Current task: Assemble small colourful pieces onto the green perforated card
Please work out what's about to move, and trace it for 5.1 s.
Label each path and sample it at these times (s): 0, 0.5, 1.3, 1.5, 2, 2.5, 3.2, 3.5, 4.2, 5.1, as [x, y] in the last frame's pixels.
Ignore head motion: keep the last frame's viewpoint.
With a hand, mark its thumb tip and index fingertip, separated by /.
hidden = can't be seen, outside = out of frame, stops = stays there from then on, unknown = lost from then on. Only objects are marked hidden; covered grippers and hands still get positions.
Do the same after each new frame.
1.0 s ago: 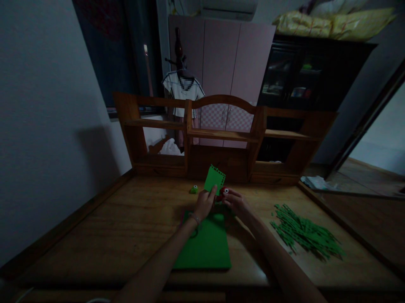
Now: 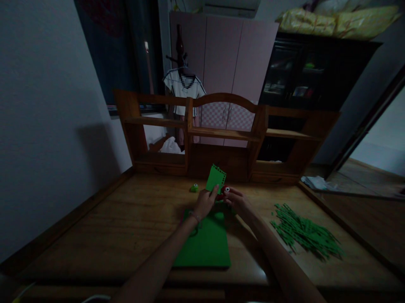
green perforated card: [215, 178] [217, 181] [216, 180] [218, 182] stops
left hand: [218, 188]/[217, 202] [220, 189]/[220, 199] [219, 189]/[219, 199] [219, 189]/[221, 191] [220, 189]/[223, 194] unknown

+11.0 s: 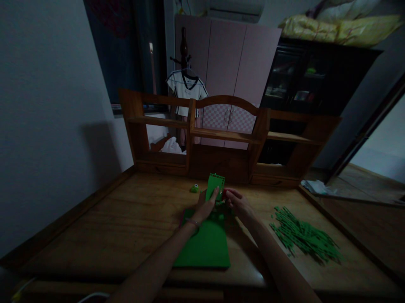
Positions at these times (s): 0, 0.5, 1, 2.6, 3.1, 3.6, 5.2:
left hand: [218, 190]/[221, 194] [216, 189]/[216, 187] [216, 187]/[218, 192] [217, 188]/[220, 193] [217, 188]/[219, 193] [216, 188]/[217, 195] [220, 194]/[219, 206]
right hand: [228, 193]/[226, 191] [231, 189]/[229, 189] [225, 195]/[224, 192] [222, 199]/[221, 193] stops

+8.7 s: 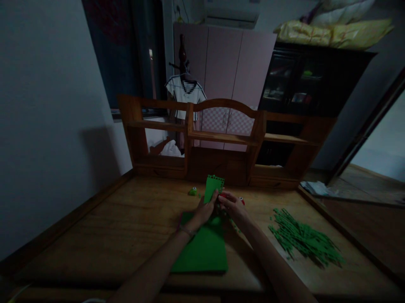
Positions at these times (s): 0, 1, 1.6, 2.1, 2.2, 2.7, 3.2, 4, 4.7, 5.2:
left hand: [217, 193]/[222, 197] [217, 191]/[222, 189] [219, 193]/[223, 195] [219, 194]/[222, 193] [219, 196]/[221, 193] [218, 207]/[219, 194] [220, 206]/[219, 192] [217, 194]/[219, 191] stops

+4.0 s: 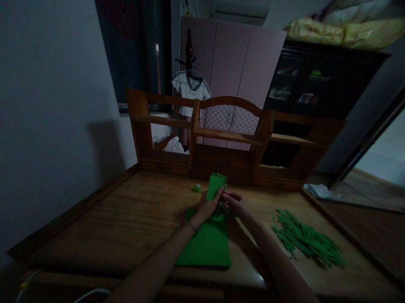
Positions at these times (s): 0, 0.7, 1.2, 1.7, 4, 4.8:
small red googly-eyed piece: [225, 195] [224, 194] [222, 196] [223, 196] [219, 203] [226, 195]
right hand: [225, 196]/[225, 197] [225, 198]/[223, 193] [224, 199]/[223, 195] [223, 198]/[223, 196] [219, 204]/[218, 200] [229, 193]/[226, 193]

